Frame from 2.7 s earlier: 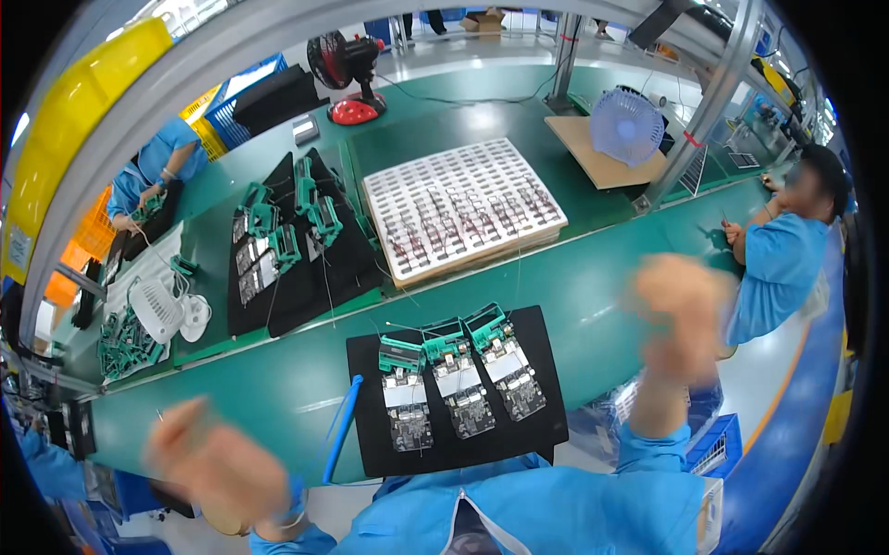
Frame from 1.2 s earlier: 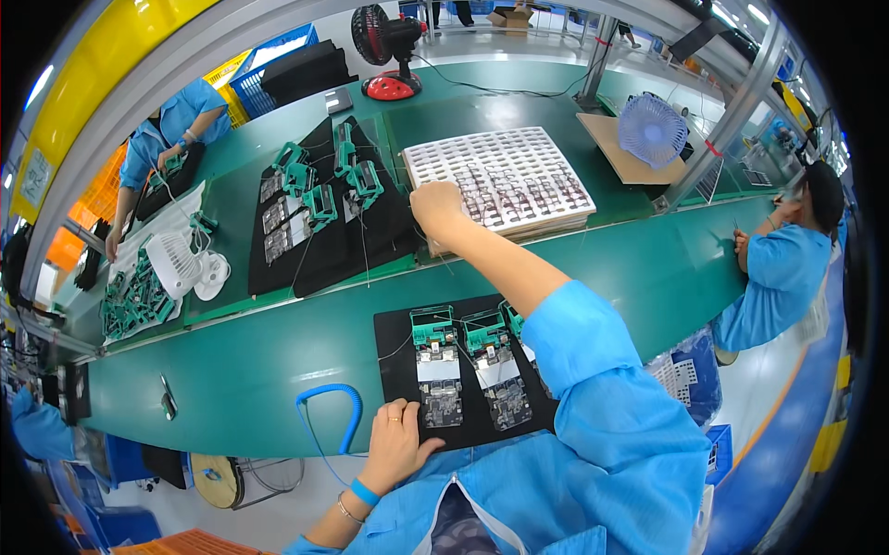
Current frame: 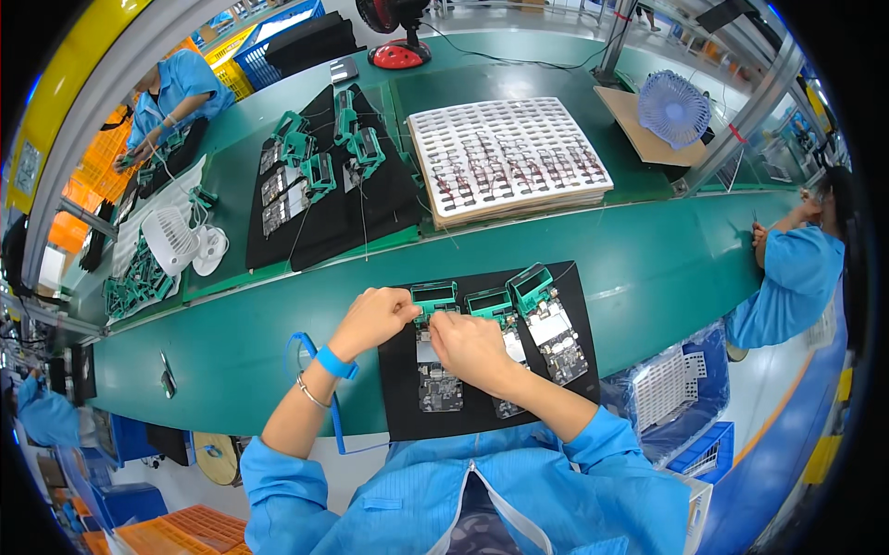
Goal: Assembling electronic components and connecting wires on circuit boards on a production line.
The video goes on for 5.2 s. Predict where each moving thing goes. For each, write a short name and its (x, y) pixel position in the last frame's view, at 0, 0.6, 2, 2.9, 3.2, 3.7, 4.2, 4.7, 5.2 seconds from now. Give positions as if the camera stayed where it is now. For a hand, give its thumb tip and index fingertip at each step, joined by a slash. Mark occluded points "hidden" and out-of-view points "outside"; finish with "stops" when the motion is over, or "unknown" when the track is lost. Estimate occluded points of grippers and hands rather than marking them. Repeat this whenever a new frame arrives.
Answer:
small wired speaker: hidden (452, 183) (488, 332) hidden hidden hidden hidden hidden hidden
small wired speaker: hidden hidden hidden hidden (471, 219) (530, 309) (524, 316) (527, 317) hidden
left hand: (418, 312)/(403, 318) (413, 304)/(404, 315) (476, 322)/(468, 312) (432, 292)/(431, 286) (456, 228)/(456, 228) (522, 301)/(514, 301) (516, 306)/(516, 300) (504, 338)/(519, 304) (461, 331)/(454, 330)
right hand: (435, 331)/(444, 332) (454, 177)/(464, 180) (499, 341)/(501, 343) (434, 170)/(435, 168) (481, 212)/(485, 222) (534, 310)/(533, 312) (534, 316)/(535, 318) (537, 314)/(539, 317) (521, 309)/(519, 310)

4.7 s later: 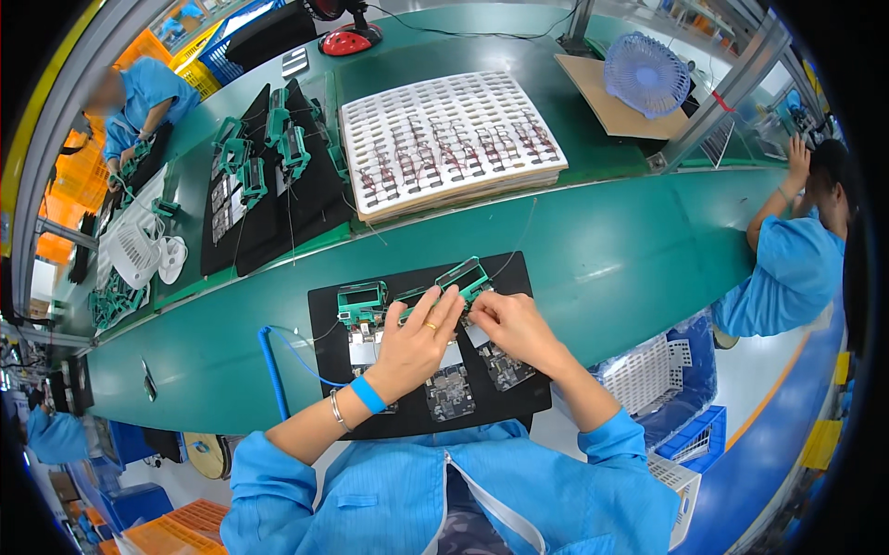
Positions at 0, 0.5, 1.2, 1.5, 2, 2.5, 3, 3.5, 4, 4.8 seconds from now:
left hand: (444, 335)/(455, 301) (395, 330)/(387, 329) (397, 329)/(390, 330) (397, 322)/(390, 323) (349, 314)/(348, 316) (336, 310)/(331, 315) (324, 308)/(321, 314) (351, 320)/(347, 323) (340, 307)/(333, 312) (367, 326)/(362, 326)
right hand: (477, 311)/(481, 312) (459, 305)/(457, 307) (454, 305)/(454, 302) (459, 304)/(452, 297) (455, 302)/(455, 298) (450, 296)/(454, 293) (469, 313)/(457, 297) (453, 305)/(460, 298) (459, 295)/(466, 292) (442, 300)/(442, 306)

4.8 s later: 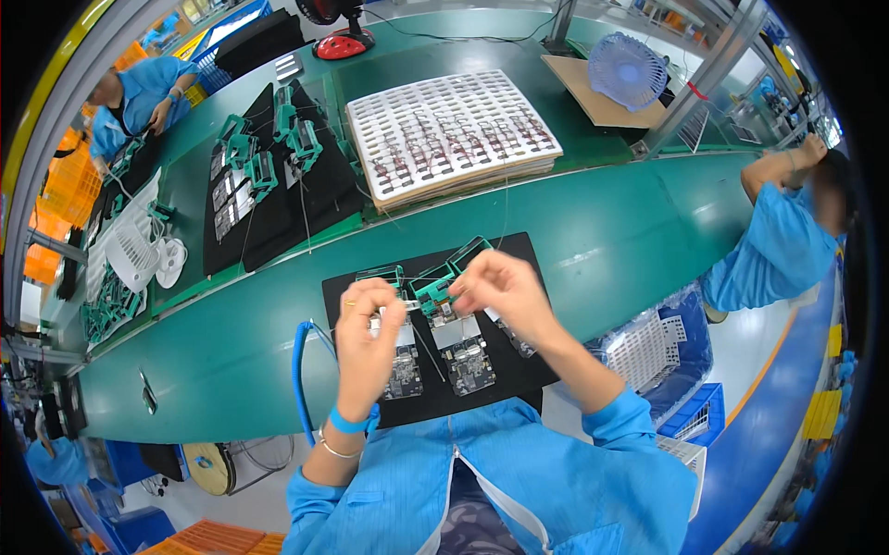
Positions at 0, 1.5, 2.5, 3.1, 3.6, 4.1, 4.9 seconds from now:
black foam mat: (442, 333) (642, 254) (644, 200) (644, 200) (644, 200) hidden hidden
circuit board with green housing: (394, 334) (626, 253) (654, 208) hidden hidden hidden hidden
circuit board with green housing: (456, 330) (661, 247) (672, 200) hidden hidden hidden hidden
circuit board with green housing: (501, 305) (685, 224) (685, 182) hidden hidden hidden hidden
black foam mat with notched corner: (236, 187) (236, 187) (230, 159) (237, 161) (261, 160) (244, 263) (247, 335)
circuit board with green housing: (242, 197) (242, 197) (198, 199) (192, 219) (202, 187) (203, 346) (213, 431)
circuit board with green housing: (229, 172) (229, 172) (205, 168) (204, 162) (204, 157) (204, 298) (193, 379)
circuit board with green housing: (226, 143) hidden (212, 144) (214, 139) (192, 159) (173, 179) (212, 138)
left hand: (396, 307)/(390, 307) (563, 276)/(550, 272) (202, 233)/(221, 229) (219, 230)/(230, 223) (232, 218)/(222, 212) (253, 397)/(241, 382) (262, 468)/(264, 463)
right hand: (467, 275)/(466, 282) (687, 321)/(691, 320) (602, 231)/(589, 197) (186, 202)/(191, 179) (218, 147)/(226, 140) (190, 174)/(193, 149) (237, 59)/(243, 69)

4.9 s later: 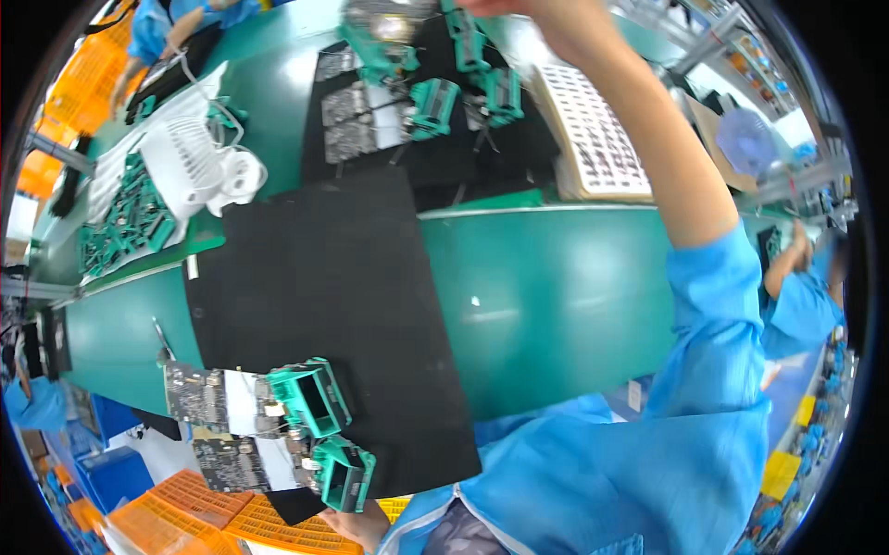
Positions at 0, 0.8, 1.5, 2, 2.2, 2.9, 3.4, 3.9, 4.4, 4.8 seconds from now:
black foam mat with notched corner: (326, 333) (516, 359) (510, 343) (500, 355) (500, 355) (466, 373) (581, 371) (591, 368) stops
circuit board with green housing: (278, 465) (546, 404) (546, 404) (592, 376) (657, 387) (657, 387) (654, 390) (649, 375) (651, 358) (645, 353)
circuit board with green housing: (250, 400) (489, 410) (473, 355) (552, 382) (552, 382) (552, 382) (560, 388) (557, 386) (557, 386) (566, 379)
circuit board with green housing: (382, 31) (662, 339) (613, 376) (646, 376) (659, 377) (659, 377) (683, 374) (680, 378) (681, 369) (670, 368)
left hand: (327, 493)/(325, 484) (608, 484)/(625, 456) (492, 303)/(504, 265) (528, 351)/(555, 304) (522, 337)/(555, 280) (370, 378)/(340, 344) (483, 391)/(448, 370) (604, 339)/(619, 296) (499, 442)/(502, 391) (541, 410)/(518, 371)
right hand: outside (674, 348)/(678, 342) (595, 417)/(596, 412) (623, 374)/(629, 329) (619, 334)/(640, 289) (637, 405)/(645, 393) (643, 385)/(667, 345) (657, 375)/(672, 347) (711, 280)/(713, 271) (569, 185)/(573, 181)

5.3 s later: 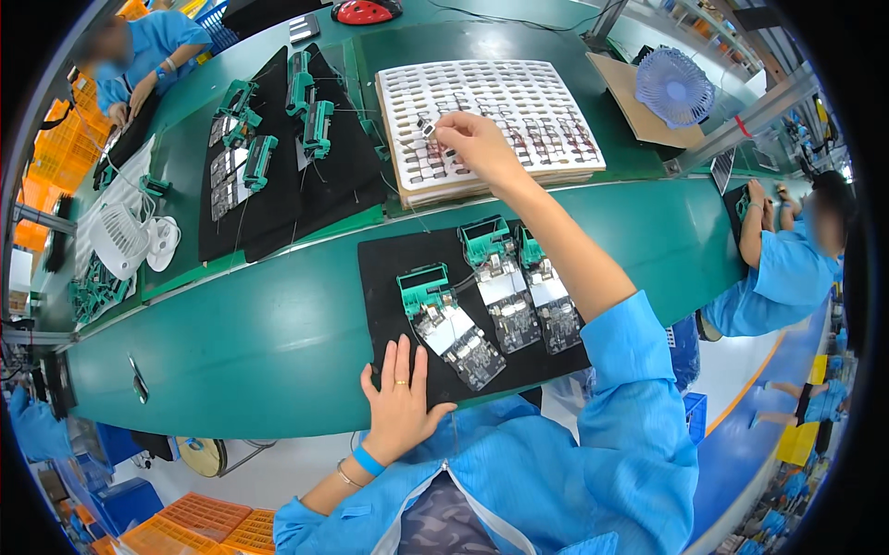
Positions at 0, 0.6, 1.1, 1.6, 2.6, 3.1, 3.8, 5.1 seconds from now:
circuit board with green housing: (447, 329) (441, 307) stops
small wired speaker: (426, 128) (481, 226) (432, 279) (415, 299) hidden hidden hidden hidden
left hand: (449, 405)/(420, 352) (418, 288)/(407, 268) (414, 271)/(410, 269) (398, 275)/(382, 285) (458, 282)/(448, 281) (459, 251)/(448, 250) (468, 231)/(457, 223) (523, 260)/(525, 245)
right hand: (436, 132)/(429, 135) (486, 228)/(483, 235) (442, 276)/(442, 289) (425, 292)/(428, 294) (476, 282)/(474, 277) (488, 275)/(486, 272) (528, 261)/(511, 247) (535, 261)/(525, 275)

